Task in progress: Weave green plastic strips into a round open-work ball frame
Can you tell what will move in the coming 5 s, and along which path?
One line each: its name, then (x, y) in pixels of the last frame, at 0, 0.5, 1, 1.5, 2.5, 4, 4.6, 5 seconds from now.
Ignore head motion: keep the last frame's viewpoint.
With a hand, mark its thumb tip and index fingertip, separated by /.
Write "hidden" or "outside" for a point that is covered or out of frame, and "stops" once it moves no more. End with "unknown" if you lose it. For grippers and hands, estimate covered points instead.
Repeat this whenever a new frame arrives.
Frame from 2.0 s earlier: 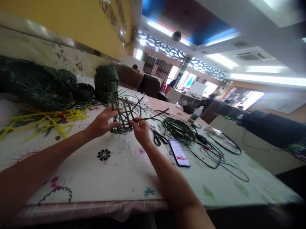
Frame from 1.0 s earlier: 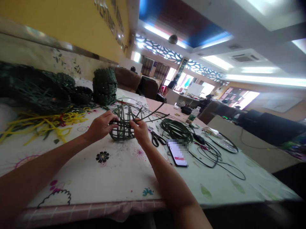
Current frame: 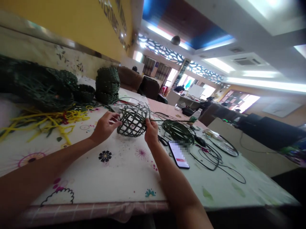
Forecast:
green open-work woven ball frame: (132, 121) (130, 121) (132, 119) (135, 119) (129, 119) (129, 116) (126, 116) (123, 115)
left hand: (121, 121)/(120, 117) (121, 122)/(117, 117) (118, 118)/(117, 110) (122, 122)/(123, 124) (127, 138)/(129, 136) (129, 130)/(128, 131) (128, 126)/(126, 128) unknown
right hand: (147, 118)/(146, 121) (143, 120)/(142, 124) (147, 117)/(145, 121) (154, 113)/(151, 119) (128, 136)/(128, 140) (129, 132)/(128, 126) (130, 130)/(129, 129) (133, 127)/(132, 128)

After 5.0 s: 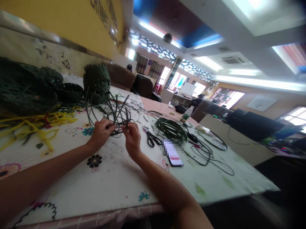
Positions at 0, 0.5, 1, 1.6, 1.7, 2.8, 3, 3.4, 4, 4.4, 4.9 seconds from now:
green open-work woven ball frame: (112, 116) (116, 117) (115, 115) (115, 117) (116, 118) (115, 116) (113, 116) (118, 119) (114, 117) (117, 117) (119, 118)
right hand: (123, 129)/(123, 129) (129, 124)/(130, 126) (129, 124)/(131, 125) (127, 127)/(129, 127) (127, 127)/(129, 127) (128, 126)/(129, 127) (123, 132)/(122, 132) (121, 133)/(121, 134) (120, 134)/(119, 135) (120, 133)/(120, 135) (122, 131)/(120, 133)

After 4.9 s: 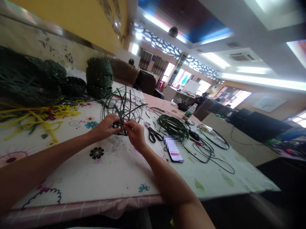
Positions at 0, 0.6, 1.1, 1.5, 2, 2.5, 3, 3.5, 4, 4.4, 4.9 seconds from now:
green open-work woven ball frame: (121, 112) (123, 111) (121, 111) (117, 111) (121, 113) (125, 112) (121, 108) (122, 111) (117, 116) (116, 116) (117, 113)
left hand: (123, 129)/(121, 126) (124, 123)/(121, 124) (122, 122)/(121, 124) (116, 116)/(113, 119) (110, 115)/(109, 110) (116, 124)/(118, 116) (112, 119)/(111, 118) (111, 124)/(113, 123) unknown
right hand: (124, 125)/(122, 127) (127, 122)/(125, 125) (120, 125)/(126, 127) (125, 125)/(124, 128) (135, 121)/(137, 123) (136, 120)/(139, 122) (131, 118)/(134, 121) (128, 123)/(131, 126) (123, 135)/(123, 135) (123, 135)/(122, 135) (121, 133)/(122, 135)

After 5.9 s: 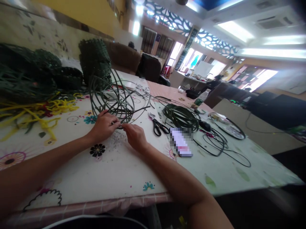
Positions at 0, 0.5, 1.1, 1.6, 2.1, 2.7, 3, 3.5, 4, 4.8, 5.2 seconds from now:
green open-work woven ball frame: (113, 103) (112, 104) (113, 103) (118, 106) (119, 108) (123, 107) stops
left hand: (120, 122)/(119, 126) (118, 122)/(116, 126) (118, 121)/(116, 126) (118, 121)/(116, 125) (119, 125)/(117, 129) (122, 128)/(121, 131) (123, 128)/(121, 130) (120, 120)/(119, 123) (119, 116)/(116, 119) (126, 131)/(121, 130) (126, 132)/(122, 132)
right hand: (125, 129)/(121, 130) (126, 126)/(125, 124) (125, 126)/(125, 120) (126, 124)/(128, 124) (119, 130)/(117, 127) (126, 126)/(127, 134) (127, 124)/(126, 127) (124, 122)/(125, 127) (130, 120)/(131, 125) (127, 123)/(129, 129) (125, 125)/(127, 130)

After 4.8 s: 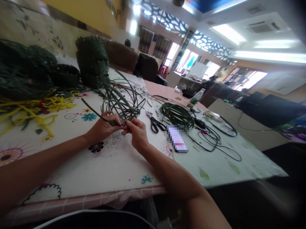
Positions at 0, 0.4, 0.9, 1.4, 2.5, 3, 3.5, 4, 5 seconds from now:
left hand: (124, 126)/(120, 126) (124, 128)/(120, 129) (122, 125)/(120, 124) (120, 126)/(116, 125) (122, 126)/(121, 121) (122, 126)/(122, 124) (123, 127)/(123, 126) (122, 120)/(118, 121) (120, 123)/(118, 120)
right hand: (126, 119)/(127, 125) (123, 121)/(125, 126) (125, 120)/(123, 123) (124, 121)/(120, 120) (126, 119)/(125, 125) (124, 121)/(124, 128) (124, 121)/(124, 127) (124, 120)/(122, 125) (121, 125)/(122, 132)

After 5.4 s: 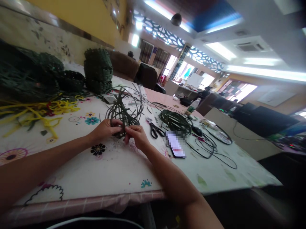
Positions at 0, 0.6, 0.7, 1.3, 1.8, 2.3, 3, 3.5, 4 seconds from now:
left hand: (125, 130)/(124, 128) (126, 130)/(124, 133) (126, 133)/(123, 135) (124, 133)/(122, 135) (123, 122)/(120, 124) (124, 123)/(122, 124) (122, 127)/(121, 129) (113, 121)/(113, 120) (119, 132)/(120, 128)
right hand: (126, 127)/(126, 134) (127, 124)/(125, 131) (127, 123)/(128, 132) (126, 126)/(128, 132) (128, 124)/(126, 126) (132, 123)/(132, 127) (130, 126)/(130, 129) (133, 125)/(135, 127) (132, 126)/(132, 128)

